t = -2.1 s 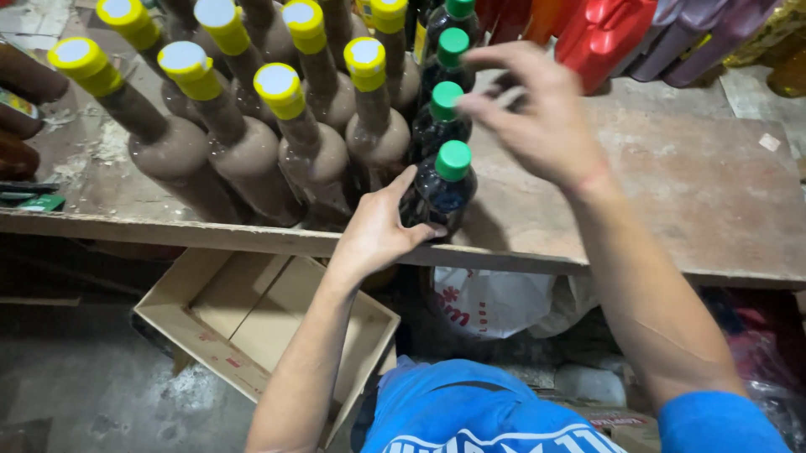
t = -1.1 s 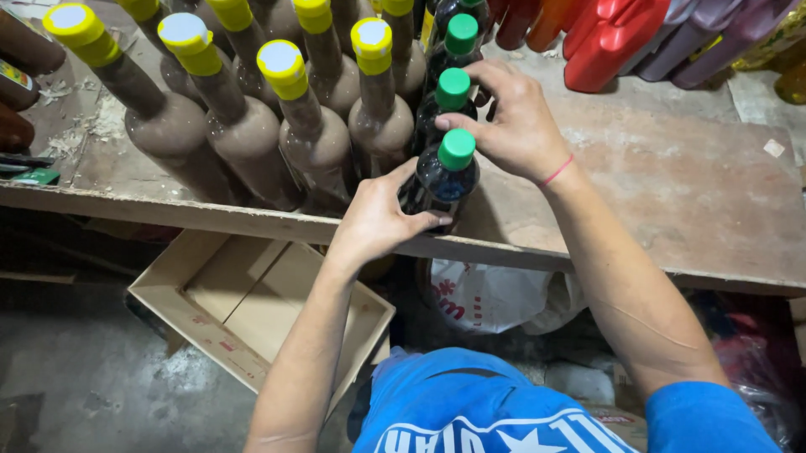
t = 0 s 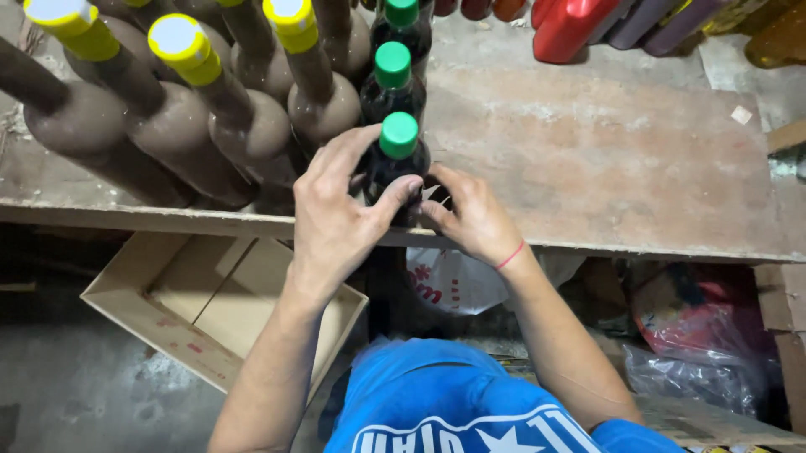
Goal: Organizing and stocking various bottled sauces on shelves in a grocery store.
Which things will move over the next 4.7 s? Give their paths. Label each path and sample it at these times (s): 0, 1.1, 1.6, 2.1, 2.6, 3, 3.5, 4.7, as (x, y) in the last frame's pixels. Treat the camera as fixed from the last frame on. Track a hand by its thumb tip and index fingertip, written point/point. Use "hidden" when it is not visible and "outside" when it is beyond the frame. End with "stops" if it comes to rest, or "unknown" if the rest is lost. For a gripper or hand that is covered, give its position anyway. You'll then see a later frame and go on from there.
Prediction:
dark bottle with green cap: (395, 174) (396, 166) (404, 169) (414, 163) (400, 148) hidden hidden hidden
left hand: (417, 180)/(379, 125) (416, 152)/(390, 107) (422, 157)/(395, 109) (442, 140)/(396, 47) (463, 237)/(457, 190) (608, 411)/(626, 394) outside outside/(595, 448)
right hand: (425, 206)/(424, 168) (415, 213)/(425, 168) (439, 190)/(442, 156) (439, 40)/outside (547, 170)/(540, 162) (664, 390)/(658, 385) outside outside

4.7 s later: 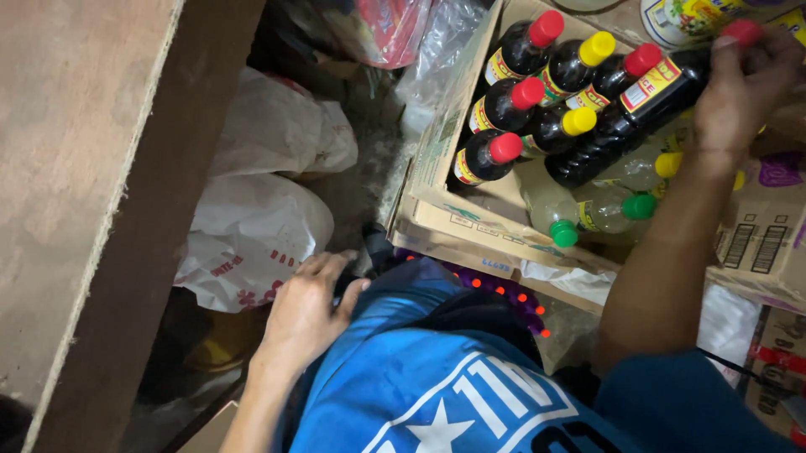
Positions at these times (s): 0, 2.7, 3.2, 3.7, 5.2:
red-capped soy sauce bottle: (640, 108) hidden (659, 286) (602, 251) (459, 190)
left hand: (365, 285)/(351, 256) (519, 300)/(534, 252) (517, 282)/(547, 243) (487, 352)/(513, 255) (413, 330)/(338, 194)

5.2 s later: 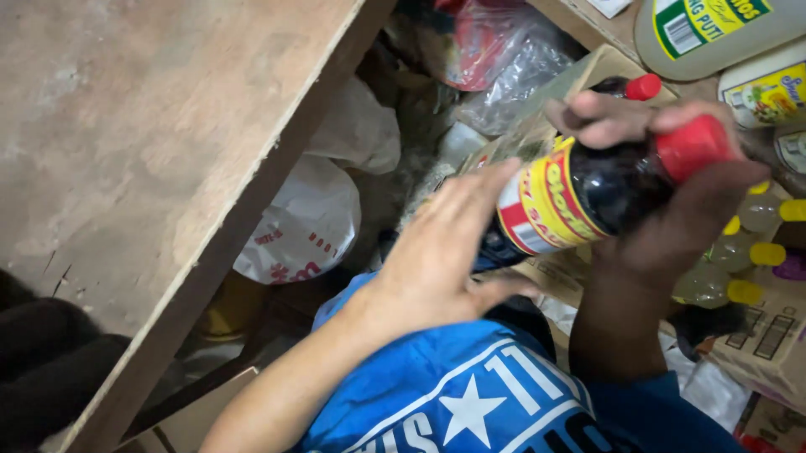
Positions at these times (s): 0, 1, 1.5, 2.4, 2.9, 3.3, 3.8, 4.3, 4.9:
red-capped soy sauce bottle: (573, 198) (7, 380) outside outside outside outside outside outside outside
left hand: (534, 301)/(515, 164) outside/(23, 360) outside outside outside outside outside outside outside
right hand: (758, 190)/(650, 152) outside unknown

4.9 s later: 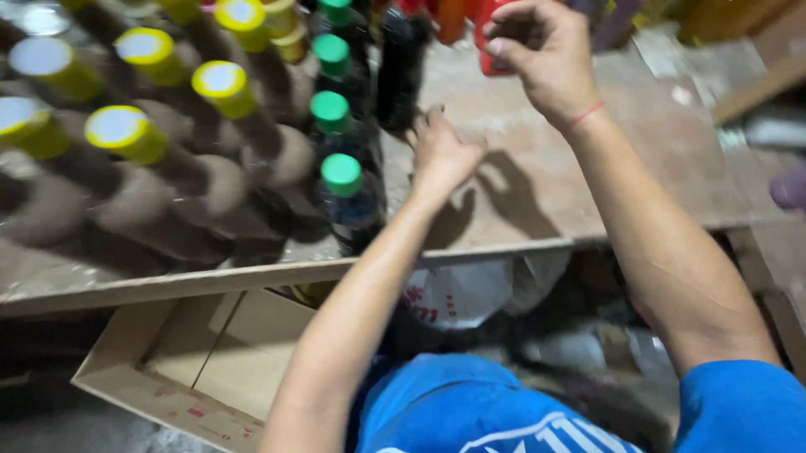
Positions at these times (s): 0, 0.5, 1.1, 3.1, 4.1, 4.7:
red-capped soy sauce bottle: hidden outside outside outside (699, 406) (717, 392)
left hand: (481, 137)/(433, 104) (615, 183)/(616, 160) (748, 402)/(758, 384) (743, 404)/(757, 417) (614, 327)/(618, 359) (617, 368)/(602, 301)
right hand: (491, 44)/(497, 19) (718, 245)/(708, 243) outside outside outside outside

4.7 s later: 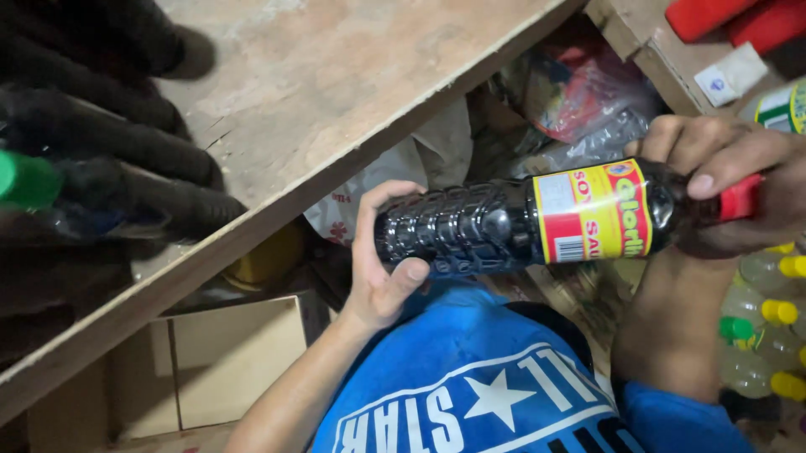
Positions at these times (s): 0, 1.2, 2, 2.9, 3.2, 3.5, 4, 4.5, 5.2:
red-capped soy sauce bottle: (554, 219) outside (162, 33) (167, 33) (172, 34) (175, 36) (179, 23) (170, 32) (158, 52)
left hand: (419, 268)/(403, 190) (241, 156)/(178, 107) (258, 88)/(219, 87) (262, 86)/(216, 91) (260, 82)/(212, 91) (258, 86)/(207, 93) (254, 85)/(197, 93) (247, 83)/(191, 93) (237, 94)/(220, 94)
right hand: (732, 195)/(701, 186) outside outside outside outside (81, 2)/outside (204, 92)/(180, 60) (192, 100)/(168, 69) (244, 78)/(234, 15)

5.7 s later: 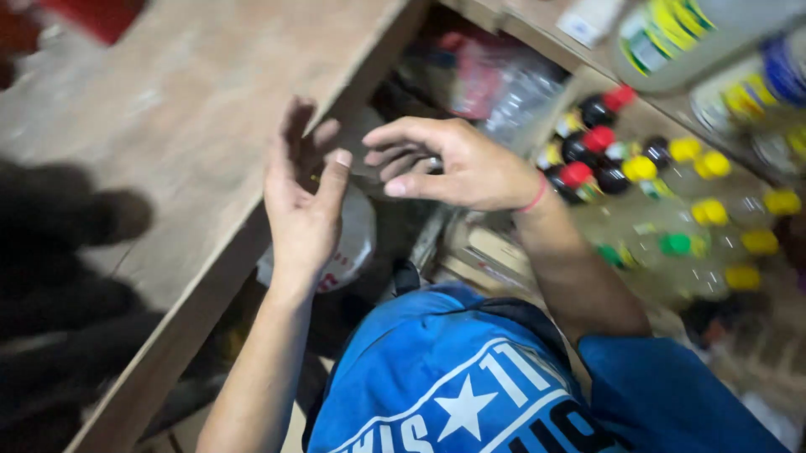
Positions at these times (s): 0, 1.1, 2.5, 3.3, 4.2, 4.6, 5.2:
red-capped soy sauce bottle: (560, 184) (560, 184) (546, 171) (590, 169) (327, 227) (267, 269) outside
left hand: (344, 158)/(296, 101) (529, 228)/(528, 207) (491, 230)/(488, 213) (473, 194)/(491, 175) (272, 220)/(355, 249) (216, 260)/(312, 259) (200, 271)/(243, 278)
right hand: (393, 190)/(368, 142) (609, 180)/(627, 161) (560, 177)/(575, 157) (669, 165)/(712, 152) (451, 197)/(406, 121) (434, 193)/(357, 154) (76, 234)/outside

